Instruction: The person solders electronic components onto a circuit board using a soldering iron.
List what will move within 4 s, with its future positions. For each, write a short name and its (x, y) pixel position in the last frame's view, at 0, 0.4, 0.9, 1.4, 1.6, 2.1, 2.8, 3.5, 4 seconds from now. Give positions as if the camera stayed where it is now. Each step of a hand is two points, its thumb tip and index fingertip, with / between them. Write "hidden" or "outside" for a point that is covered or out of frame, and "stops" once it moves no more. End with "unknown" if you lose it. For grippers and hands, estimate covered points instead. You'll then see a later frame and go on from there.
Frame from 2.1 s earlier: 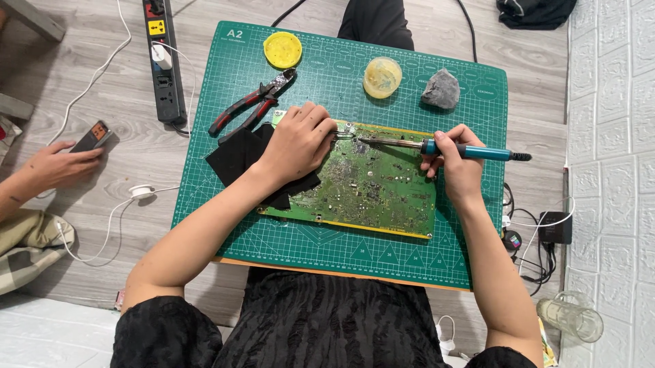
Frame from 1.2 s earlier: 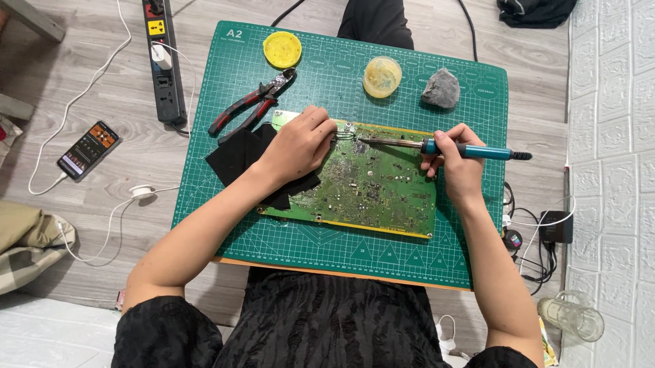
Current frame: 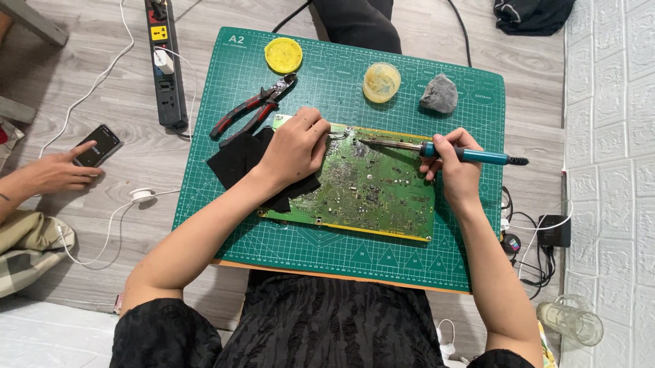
teal-handled soldering iron: (441, 151) (441, 152) (441, 151) (437, 154) (439, 152) (440, 152) (443, 151) (474, 124) (466, 119)
right hand: (437, 136)/(438, 147) (438, 135)/(439, 147) (436, 135)/(440, 145) (427, 139)/(433, 147) (432, 139)/(438, 146) (432, 138)/(439, 145) (436, 137)/(442, 147) (497, 124)/(471, 125) (473, 216)/(475, 225)

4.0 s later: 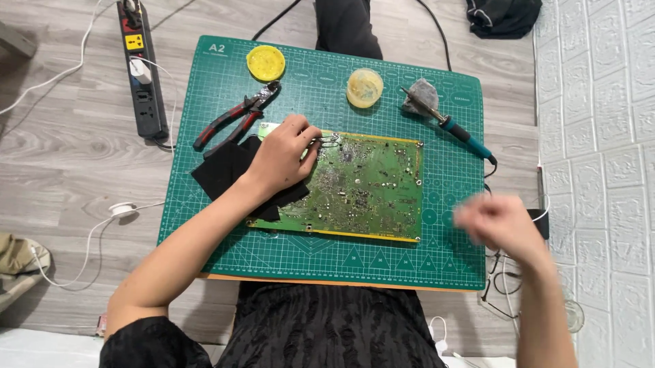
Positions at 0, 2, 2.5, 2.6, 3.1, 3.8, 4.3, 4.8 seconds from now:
metal tweezers: (321, 141) (335, 138) (316, 139) stops
smartphone in black case: hidden hidden (482, 176) (448, 180) (380, 169) stops
left hand: (317, 146)/(315, 138) (322, 152)/(321, 136) (348, 176)/(346, 171) (356, 191)/(352, 186) (348, 200)/(351, 154) (354, 210)/(361, 167) (355, 213)/(359, 168) (357, 216)/(362, 171)

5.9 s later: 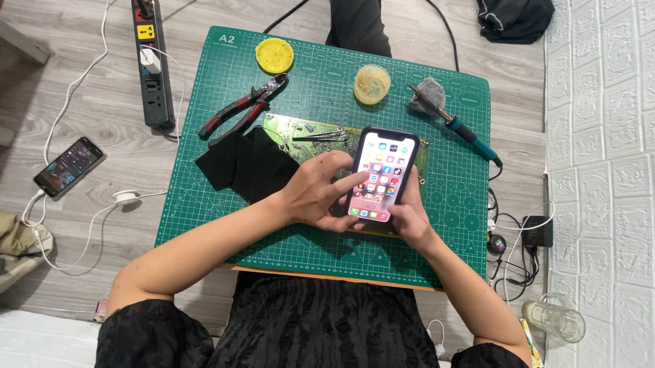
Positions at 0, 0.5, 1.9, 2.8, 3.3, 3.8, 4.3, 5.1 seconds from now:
smartphone in black case: (383, 176) (386, 177) (391, 172) (394, 162) (396, 166) (390, 175) (397, 170) (398, 165)
left hand: (356, 218)/(366, 174) (358, 223)/(374, 178) (362, 222)/(376, 179) outside (358, 170)/(347, 113) (378, 171)/(383, 108) outside (349, 165)/(356, 171)
right hand: (394, 208)/(402, 158) (389, 190)/(390, 163) (398, 214)/(406, 151) (394, 196)/(393, 137) (391, 188)/(399, 144) (374, 214)/(393, 151) (385, 210)/(396, 146) (385, 202)/(398, 147)

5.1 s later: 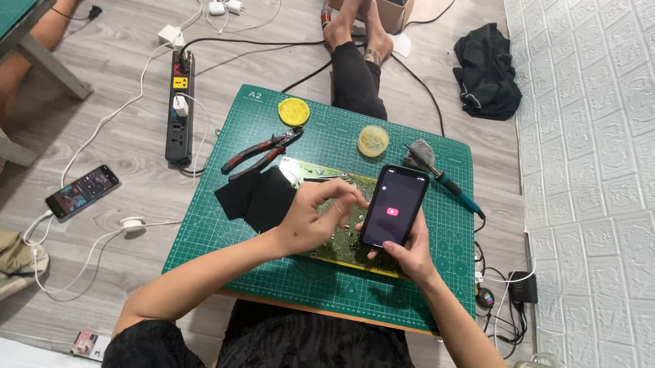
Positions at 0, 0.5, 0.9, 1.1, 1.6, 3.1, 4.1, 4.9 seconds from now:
smartphone in black case: (394, 209) (391, 214) (391, 215) (391, 216) (391, 218) (390, 219) (365, 232) (384, 224)
left hand: (355, 201)/(360, 207) (350, 252)/(359, 203) (351, 260)/(367, 213) (353, 262)/(368, 215) (354, 268)/(374, 223) (354, 271)/(370, 227) (355, 268)/(374, 217) (355, 274)/(367, 219)
right hand: (382, 240)/(394, 193) (406, 259)/(402, 191) (399, 269)/(407, 193) (396, 253)/(396, 194) (389, 251)/(395, 197) (386, 242)/(394, 200) (366, 264)/(375, 208) (398, 236)/(390, 207)

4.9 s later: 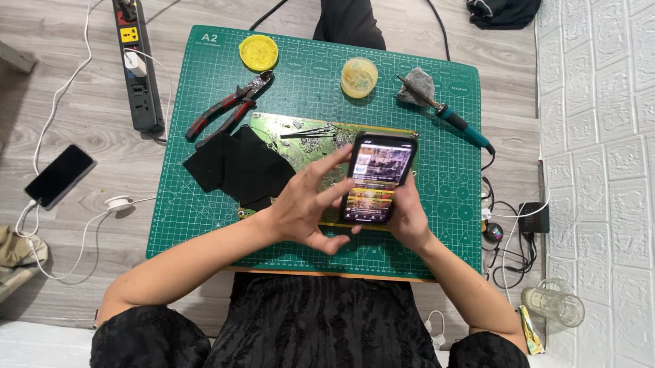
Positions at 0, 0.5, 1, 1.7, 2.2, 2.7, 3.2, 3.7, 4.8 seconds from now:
right hand: (396, 188)/(386, 155) (379, 208)/(391, 149) (379, 204)/(391, 152) (379, 200)/(390, 150) (381, 200)/(392, 148) (391, 186)/(387, 151) (380, 199)/(390, 148) stops

